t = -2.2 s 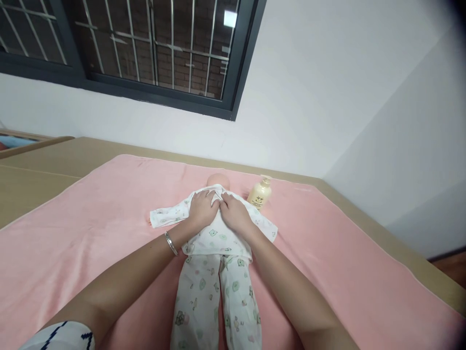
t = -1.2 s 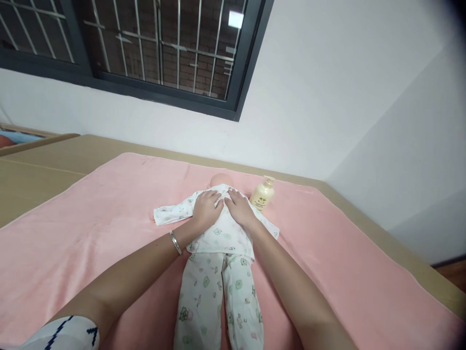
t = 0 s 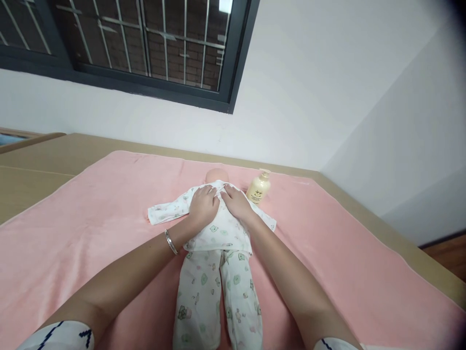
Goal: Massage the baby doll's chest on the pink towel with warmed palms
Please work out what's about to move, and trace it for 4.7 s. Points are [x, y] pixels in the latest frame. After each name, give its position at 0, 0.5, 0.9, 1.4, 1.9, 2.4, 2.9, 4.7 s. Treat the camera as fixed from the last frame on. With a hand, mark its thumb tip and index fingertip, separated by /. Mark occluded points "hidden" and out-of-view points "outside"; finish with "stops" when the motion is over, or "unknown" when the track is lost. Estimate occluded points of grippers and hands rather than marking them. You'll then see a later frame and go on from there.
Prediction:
left hand: [214, 195]/[217, 189] [215, 195]/[214, 185] [218, 197]/[217, 191] [218, 198]/[220, 193] [216, 194]/[217, 189] [216, 195]/[216, 188] [215, 195]/[215, 188] [238, 182]/[241, 171]
right hand: [222, 191]/[219, 188] [222, 195]/[221, 188] [223, 192]/[220, 189] [225, 193]/[221, 194] [222, 195]/[219, 193] [225, 193]/[223, 183] [222, 196]/[217, 187] [227, 194]/[235, 174]

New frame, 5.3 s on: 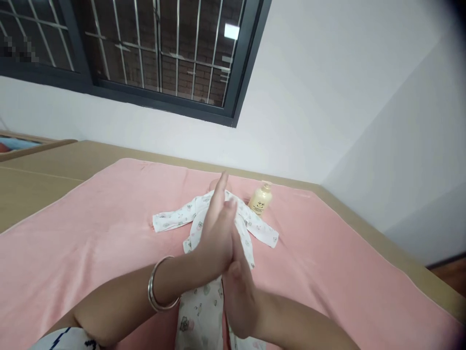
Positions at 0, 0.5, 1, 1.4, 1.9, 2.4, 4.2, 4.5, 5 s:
left hand: [231, 200]/[224, 173] [299, 323]/[288, 238] [213, 201]/[217, 196] [214, 201]/[214, 193] [212, 203]/[215, 195] [217, 203]/[217, 197] [221, 209]/[223, 201] [219, 203]/[218, 199] [219, 202]/[218, 201]
right hand: [235, 266]/[237, 210] [298, 242]/[291, 200] [225, 210]/[216, 200] [220, 212]/[221, 201] [222, 211]/[219, 201] [225, 206]/[225, 203] [225, 205]/[222, 198] [224, 207]/[222, 206] [225, 206]/[221, 207]

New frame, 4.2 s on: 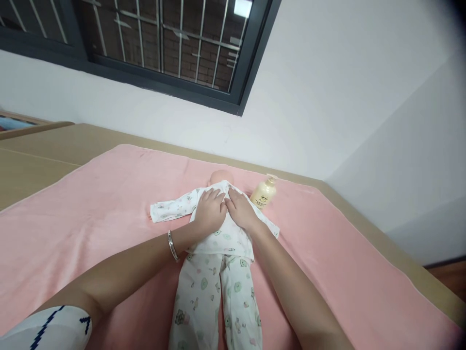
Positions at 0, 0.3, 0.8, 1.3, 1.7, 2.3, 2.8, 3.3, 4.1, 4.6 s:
right hand: [226, 197]/[224, 190] [226, 200]/[223, 198] [227, 199]/[222, 199] [229, 198]/[224, 198] [227, 196]/[226, 186] [227, 200]/[223, 198] [226, 201]/[223, 201] [228, 198]/[224, 196] [225, 197]/[224, 187] [227, 198]/[222, 188]

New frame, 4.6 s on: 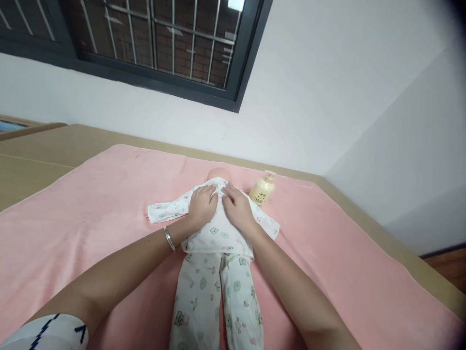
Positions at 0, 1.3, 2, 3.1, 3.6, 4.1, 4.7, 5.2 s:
left hand: [215, 192]/[218, 187] [247, 178]/[243, 168] [249, 168]/[255, 175] unknown
right hand: [226, 196]/[220, 186] [272, 181]/[275, 170] [265, 187]/[265, 171] [308, 247]/[319, 187] unknown

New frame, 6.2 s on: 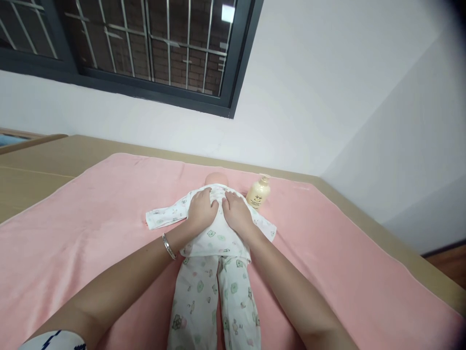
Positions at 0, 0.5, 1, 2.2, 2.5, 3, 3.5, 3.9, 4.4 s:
left hand: [213, 199]/[213, 189] [218, 204]/[220, 196] [215, 198]/[216, 194] [215, 199]/[215, 193] [215, 198]/[215, 192] [215, 198]/[216, 194] [215, 200]/[218, 198] [212, 198]/[212, 190] [213, 198]/[213, 191]
right hand: [224, 198]/[223, 193] [223, 196]/[222, 189] [221, 203]/[216, 196] [220, 202]/[220, 197] [221, 199]/[221, 192] [222, 199]/[221, 197] [222, 197]/[222, 193] [216, 208]/[217, 197] unknown

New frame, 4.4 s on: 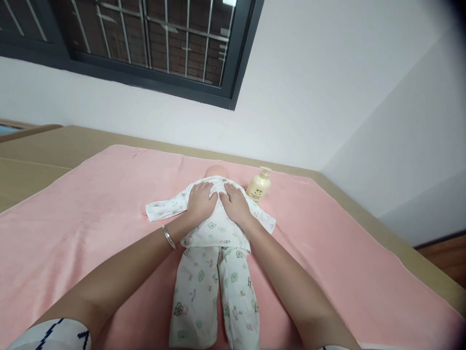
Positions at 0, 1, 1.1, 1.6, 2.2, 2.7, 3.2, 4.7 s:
left hand: [214, 191]/[214, 184] [215, 191]/[211, 192] [217, 193]/[213, 195] [216, 192]/[215, 190] [215, 191]/[214, 185] [215, 191]/[214, 184] [211, 186]/[214, 182] [242, 159]/[254, 165]

